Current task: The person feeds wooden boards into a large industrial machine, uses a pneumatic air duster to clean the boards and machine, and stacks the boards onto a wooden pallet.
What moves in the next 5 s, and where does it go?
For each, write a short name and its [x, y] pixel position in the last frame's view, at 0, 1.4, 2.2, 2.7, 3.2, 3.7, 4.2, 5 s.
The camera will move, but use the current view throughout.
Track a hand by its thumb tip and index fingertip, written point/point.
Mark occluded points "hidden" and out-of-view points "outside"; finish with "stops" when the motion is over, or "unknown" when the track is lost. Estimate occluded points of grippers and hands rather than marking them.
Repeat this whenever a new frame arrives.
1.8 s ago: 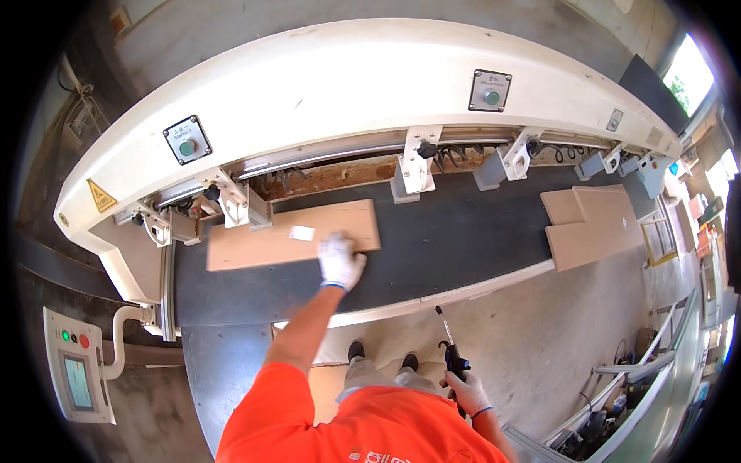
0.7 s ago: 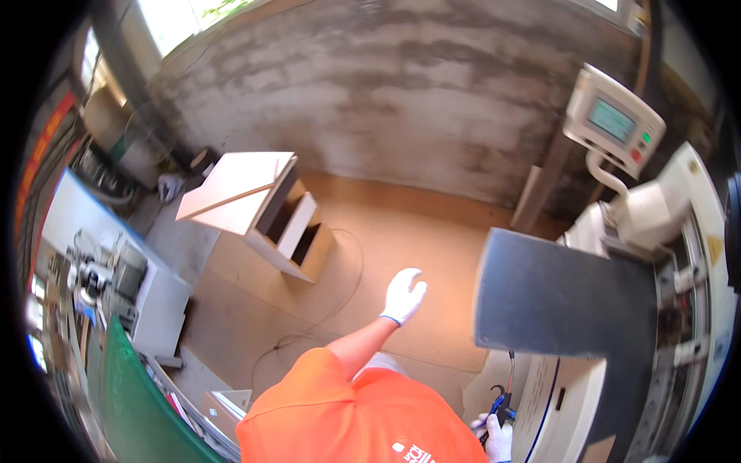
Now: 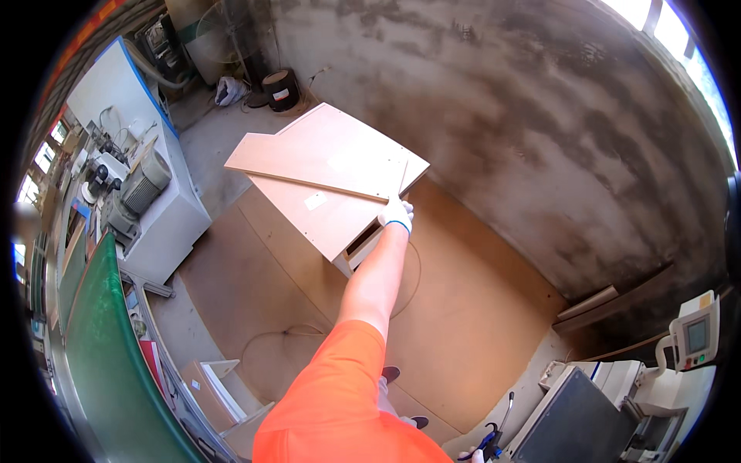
blue and black air duster gun: [490, 442] outside outside outside outside outside outside outside
short narrow wooden board: hidden hidden hidden hidden outside [605, 462] [608, 453] [605, 447]
long narrow wooden board: [308, 166] outside outside outside outside outside outside outside
left hand: [390, 192]/[394, 201] outside outside outside [553, 462]/[580, 455] [560, 451]/[577, 441] [578, 434]/[590, 428] [581, 435]/[594, 426]
right hand: [476, 449]/[468, 451] outside outside outside outside outside outside outside

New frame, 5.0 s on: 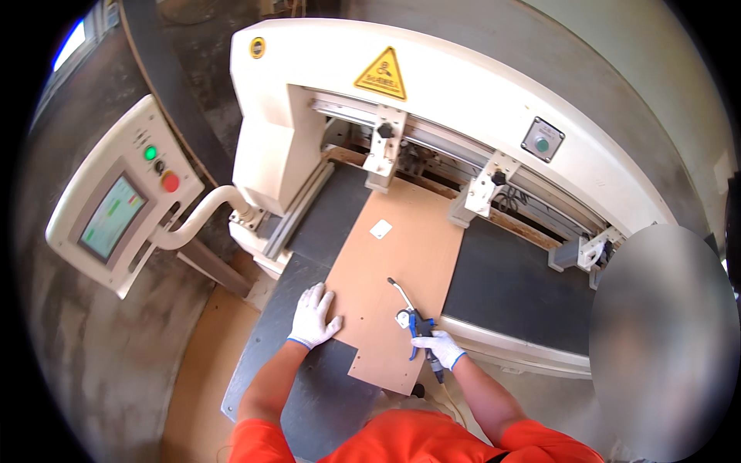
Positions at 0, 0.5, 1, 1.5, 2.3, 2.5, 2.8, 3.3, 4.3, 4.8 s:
blue and black air duster gun: [418, 329] [468, 338] [462, 347] [467, 348] [492, 337] [488, 342] [490, 342] [499, 338] [544, 233] [510, 316]
left hand: [340, 318]/[330, 293] [179, 229]/[154, 216] [166, 218]/[141, 206] [170, 216]/[144, 207] [166, 219]/[140, 207] [170, 219]/[144, 208] [171, 219]/[146, 208] [189, 222]/[164, 209] [384, 323]/[369, 294] [385, 325]/[370, 296]
right hand: [414, 340]/[417, 343] [463, 345]/[458, 345] [454, 361]/[452, 359] [458, 362]/[454, 362] [488, 345]/[484, 351] [485, 344]/[479, 351] [487, 346]/[481, 354] [493, 345]/[487, 356] [537, 243]/[549, 234] [504, 330]/[513, 325]

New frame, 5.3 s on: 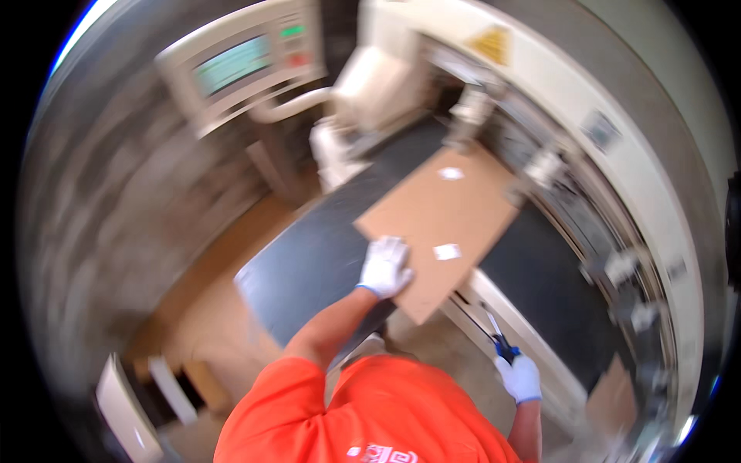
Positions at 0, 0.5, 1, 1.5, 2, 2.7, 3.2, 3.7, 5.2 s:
blue and black air duster gun: [504, 348] [431, 387] [416, 406] [418, 429] [357, 457] [327, 449] [330, 444] [326, 442] [435, 287]
left hand: [410, 272]/[405, 246] [317, 381]/[304, 377] [323, 432]/[317, 434] [398, 313]/[401, 293] [417, 275]/[409, 249] [421, 274]/[415, 250] [421, 274]/[415, 250] [420, 274]/[414, 250] [377, 215]/[375, 200]
right hand: [500, 360]/[509, 360] [436, 398]/[439, 394] [419, 420]/[422, 406] [407, 437]/[418, 434] [345, 459]/[348, 457] [314, 451]/[318, 448] [317, 444]/[322, 443] [313, 443]/[316, 441] [432, 280]/[422, 287]

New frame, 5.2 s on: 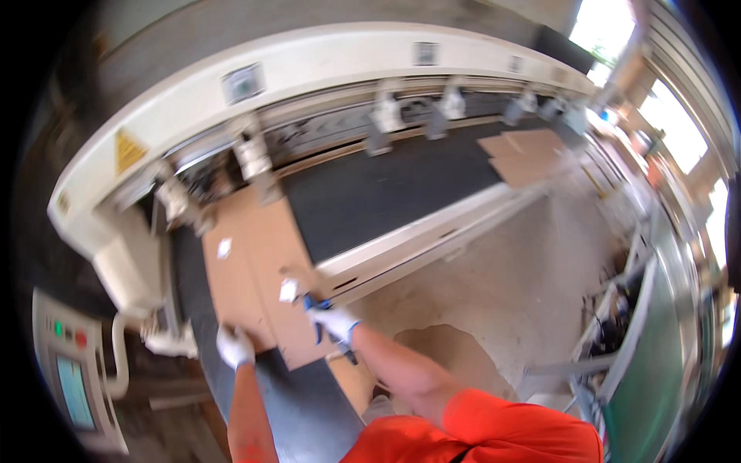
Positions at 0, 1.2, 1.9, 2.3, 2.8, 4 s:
blue and black air duster gun: [318, 310] [388, 342] hidden hidden hidden hidden
long narrow wooden board: [286, 275] [335, 336] [520, 292] [564, 276] [586, 219] [538, 163]
left hand: [238, 330]/[224, 324] [295, 339]/[311, 333] [508, 279]/[505, 280] [558, 264]/[557, 268] [569, 214]/[568, 220] [517, 146]/[503, 141]
right hand: [309, 311]/[315, 322] [388, 361]/[391, 353] outside [534, 396]/[528, 399] [588, 241]/[581, 243] [546, 170]/[541, 174]

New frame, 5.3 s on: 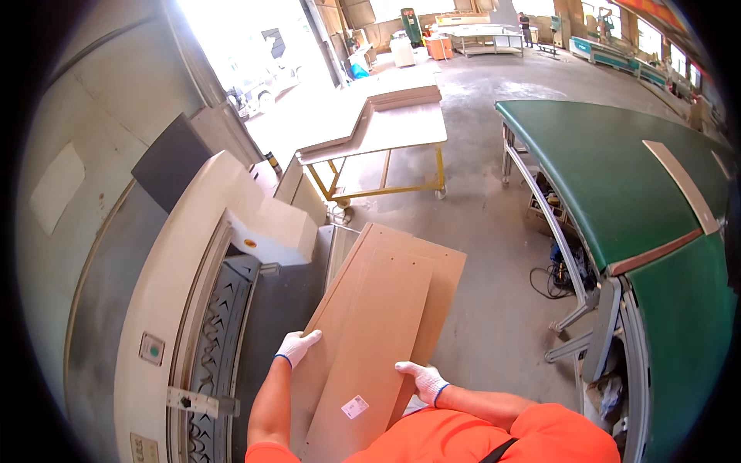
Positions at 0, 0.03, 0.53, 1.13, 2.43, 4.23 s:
long narrow wooden board: [373, 359] [375, 352] [400, 243] [409, 179] [397, 139] [427, 130]
stack of wooden boards: [347, 318] [350, 310] [383, 202] [394, 148] [382, 126] [401, 119]
left hand: [320, 334]/[312, 339] [323, 325]/[316, 332] [364, 213]/[357, 224] [379, 165]/[373, 176] [374, 140]/[367, 148] [419, 159]/[420, 165]
right hand: [399, 365]/[397, 366] [401, 356]/[399, 358] [421, 235]/[419, 242] [425, 170]/[424, 177] [410, 137]/[419, 140] [467, 171]/[470, 181]

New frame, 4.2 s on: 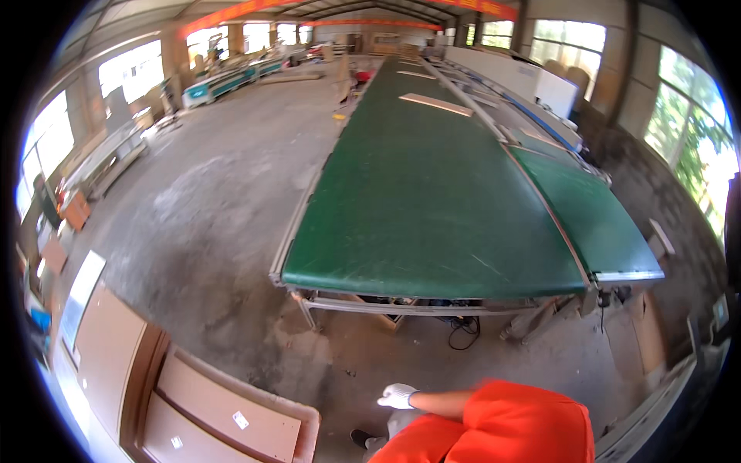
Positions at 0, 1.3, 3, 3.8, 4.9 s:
large square wooden panel: hidden [667, 242] [667, 242] [663, 250] [688, 262]
left hand: [295, 453]/[299, 451] [558, 360]/[547, 361] [659, 273]/[655, 272] [657, 253]/[655, 254] [687, 302]/[682, 298]
right hand: [379, 402]/[388, 401] [576, 459]/[572, 461] [668, 330]/[668, 332] [673, 273]/[671, 277] [670, 259]/[666, 261]

